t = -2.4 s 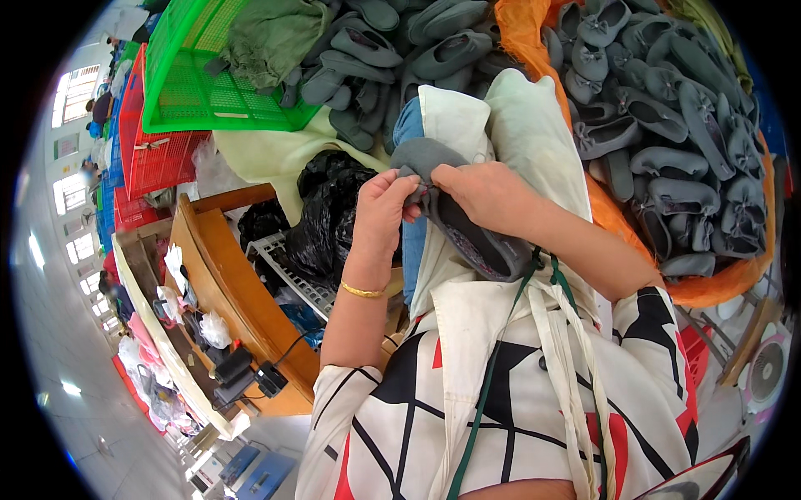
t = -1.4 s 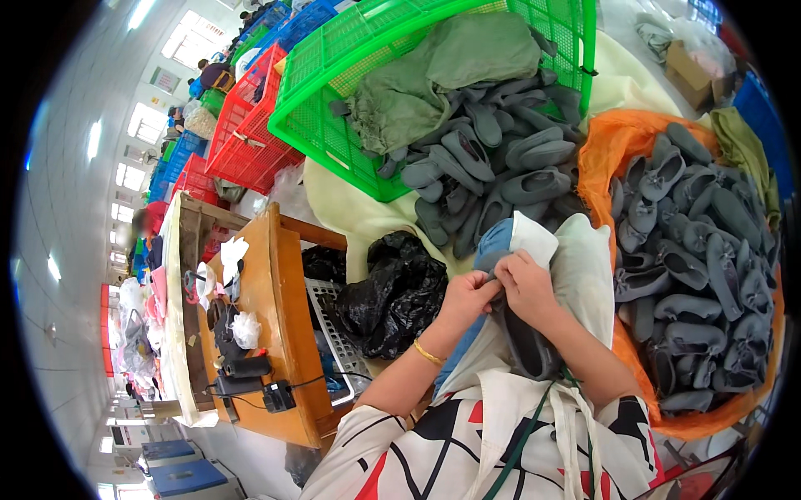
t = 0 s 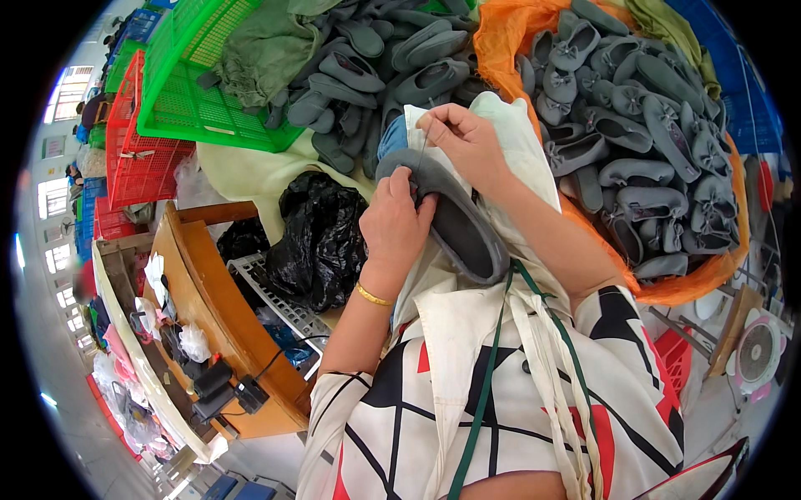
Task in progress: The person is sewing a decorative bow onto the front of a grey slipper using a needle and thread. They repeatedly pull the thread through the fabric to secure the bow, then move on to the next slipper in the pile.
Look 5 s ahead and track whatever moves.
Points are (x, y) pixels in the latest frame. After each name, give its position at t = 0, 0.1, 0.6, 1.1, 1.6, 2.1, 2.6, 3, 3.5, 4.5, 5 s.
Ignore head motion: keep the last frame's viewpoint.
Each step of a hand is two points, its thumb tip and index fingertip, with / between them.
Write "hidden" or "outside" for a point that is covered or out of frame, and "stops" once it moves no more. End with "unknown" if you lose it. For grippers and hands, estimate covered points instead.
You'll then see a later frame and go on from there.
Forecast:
grey slipper with bow: (451, 219) (454, 227) (430, 205) (461, 253) (466, 254) (462, 258) (457, 256) (464, 246) (470, 245) (483, 237) (480, 243)
needle and thread: (423, 132) (413, 158) (460, 146) (519, 205) (558, 233) (487, 212) (469, 217) (599, 190) (615, 201) (510, 232) (488, 215)
left hand: (432, 197)/(409, 175) (426, 197)/(407, 176) (425, 164)/(434, 142) (469, 221)/(480, 202) (484, 229)/(472, 233) (473, 231)/(464, 232) (468, 223)/(465, 226) (456, 216)/(454, 224) (477, 219)/(450, 223) (489, 231)/(484, 240) (473, 227)/(473, 234)
right hand: (430, 123)/(430, 134) (420, 123)/(416, 140) (492, 125)/(495, 160) (525, 200)/(520, 204) (564, 241)/(571, 234) (497, 226)/(496, 220) (481, 218)/(480, 216) (622, 186)/(619, 192) (639, 203)/(634, 206) (512, 240)/(518, 233) (499, 222)/(500, 218)

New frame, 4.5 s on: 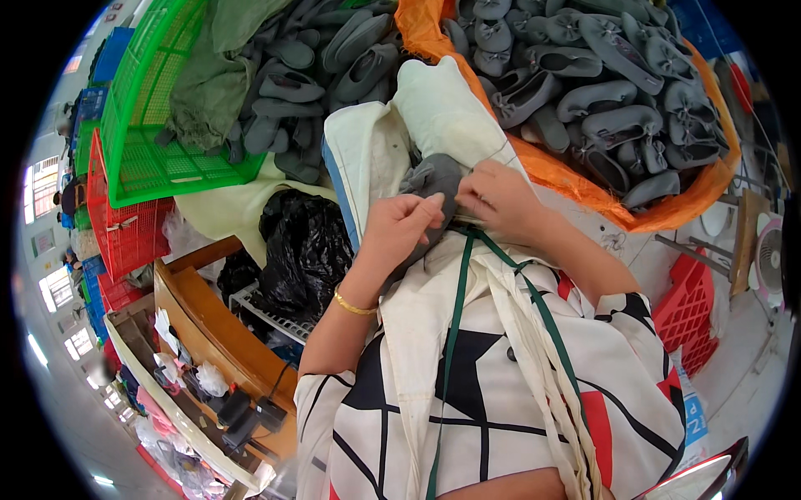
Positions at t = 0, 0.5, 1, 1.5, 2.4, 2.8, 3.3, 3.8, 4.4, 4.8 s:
grey slipper with bow: (432, 206) (432, 214) (427, 225) (431, 203) (411, 216) (431, 212) (420, 214) (419, 215) (422, 221) (424, 221)
needle and thread: (459, 194) (431, 183) (412, 189) (555, 101) (602, 75) (703, 86) (448, 160) (468, 126) stops
small dark thread snips: (461, 228) (461, 228) (461, 228) (461, 228) (461, 228) (461, 228) (461, 228) (454, 221) (445, 179) (438, 179)
left hand: (435, 199)/(435, 210) (421, 200)/(424, 207) (416, 196)/(418, 199) (419, 195)/(417, 194) (415, 185)/(410, 186) (423, 183)/(420, 186) (417, 174)/(413, 174) (413, 168)/(413, 169) (417, 175)/(420, 179) (419, 177)/(422, 180)
right hand: (464, 201)/(469, 193) (445, 187)/(446, 182) (425, 193)/(426, 187) (584, 90)/(578, 94) (621, 81)/(618, 84) (732, 92)/(726, 98) (463, 173)/(461, 169) (464, 241)/(467, 221) (436, 193)/(457, 175) (439, 187)/(459, 175)

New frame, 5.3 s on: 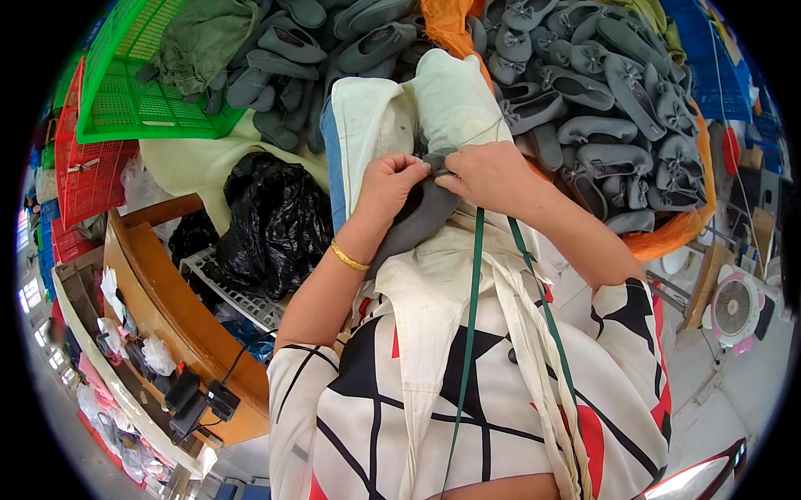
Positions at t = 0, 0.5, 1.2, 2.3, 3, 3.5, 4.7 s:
grey slipper with bow: (419, 212) (420, 208) (427, 201) (409, 211) (401, 187) (523, 91) (539, 48)
needle and thread: (486, 127) (486, 127) hidden hidden hidden hidden (455, 136)
small dark thread snips: (444, 172) (453, 218) stops
left hand: (426, 166)/(427, 168) (423, 165)/(424, 169) (418, 195)/(422, 197) (443, 225)/(436, 222) (435, 206)/(421, 210) (389, 153)/(372, 133) (397, 155)/(393, 154)
right hand: (444, 181)/(463, 175) (449, 222)/(463, 206) (533, 161)/(530, 169) (460, 189)/(467, 186) (459, 187)/(466, 169) (569, 135)/(546, 135) (455, 155)/(455, 143)

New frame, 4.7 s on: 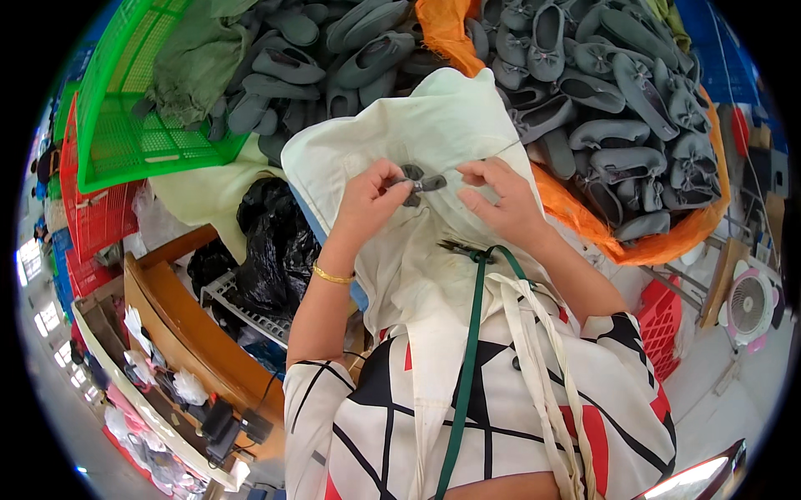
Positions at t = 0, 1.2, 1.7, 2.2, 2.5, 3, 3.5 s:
grey fabric bow: (419, 185) (433, 245) (440, 249) (438, 248) (437, 255) (441, 264) (440, 265)
needle and thread: (463, 169) (463, 218) (449, 243) stops
left hand: (406, 188)/(402, 187) (433, 254)/(428, 240) (425, 255)/(426, 243) (426, 255)/(425, 244) (428, 261)/(429, 248) (436, 267)/(434, 255) (445, 273)/(442, 262)
right hand: (465, 190)/(464, 176) (456, 239)/(451, 232) (462, 250)/(455, 246) (461, 248)/(449, 244) (456, 248)/(446, 247) (452, 258)/(449, 258) (446, 258)/(441, 236)

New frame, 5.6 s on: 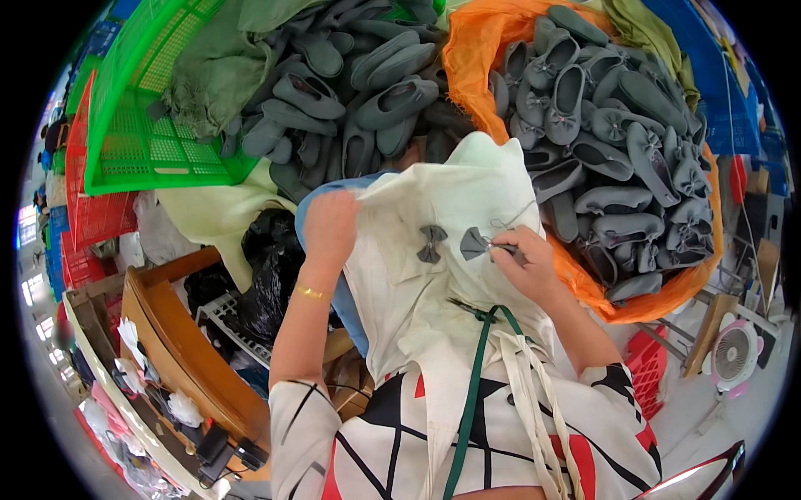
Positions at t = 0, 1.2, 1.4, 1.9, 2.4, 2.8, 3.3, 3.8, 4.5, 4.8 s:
plain grey slipper: (397, 102) (397, 102) (397, 102) (354, 88) (382, 275) (389, 261) (385, 257) (382, 266) stops
grey fabric bow: (486, 245) (534, 220) (533, 219) (507, 200) (476, 219) (393, 284) (375, 282) (387, 287) stops
needle and thread: (503, 240) (509, 217) (509, 217) (505, 225) (487, 216) (407, 268) (411, 255) (416, 265) stops
left hand: (354, 206)/(343, 202) (444, 178)/(443, 178) (427, 178)/(425, 179) (349, 115)/(349, 102) (408, 315)/(395, 294) (393, 274)/(400, 261) (377, 259)/(380, 249) (393, 263)/(386, 249) stops
right hand: (494, 253)/(497, 243) (544, 220)/(541, 214) (544, 220)/(541, 211) (520, 207)/(520, 202) (494, 223)/(488, 215) (413, 286)/(406, 276) (423, 266)/(420, 260) (427, 273)/(422, 269) (424, 272)/(420, 272) (418, 272)/(419, 272)

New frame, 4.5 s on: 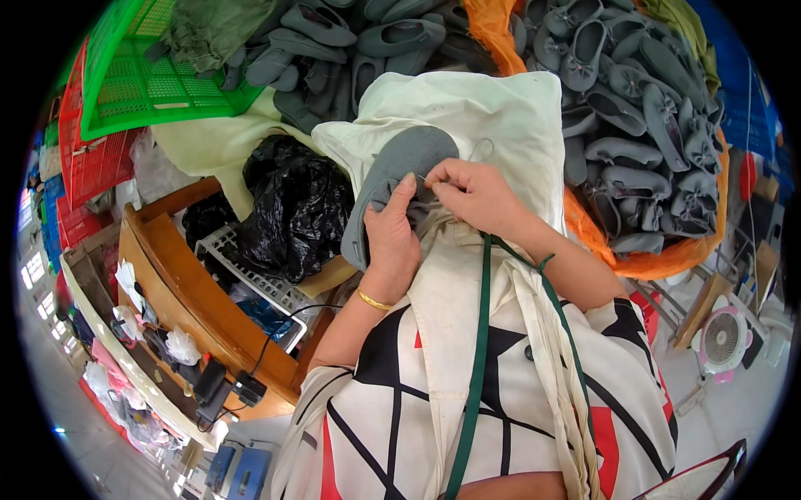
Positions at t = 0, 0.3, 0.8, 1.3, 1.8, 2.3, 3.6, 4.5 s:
plain grey slipper: (393, 186) (391, 188) (389, 186) (389, 188) (381, 189) (410, 143) (453, 150) (460, 149)
grey fabric bow: (400, 204) (400, 206) (402, 202) (398, 198) (403, 192) (428, 169) (461, 209) hidden
needle and thread: (425, 180) (423, 179) (423, 181) (422, 165) (414, 158) (613, 122) (592, 179) hidden
left hand: (409, 178)/(398, 166) (409, 180)/(397, 168) (403, 174)/(401, 165) (418, 180)/(414, 167) (429, 187)/(425, 173) (448, 183)/(433, 184) (457, 218)/(455, 206) (414, 188)/(402, 170)
right hand: (438, 188)/(433, 188) (432, 187)/(432, 188) (434, 189)/(431, 182) (427, 172)/(432, 167) (417, 155)/(421, 154) (637, 111)/(635, 115) (603, 176)/(606, 170) (471, 188)/(476, 181)

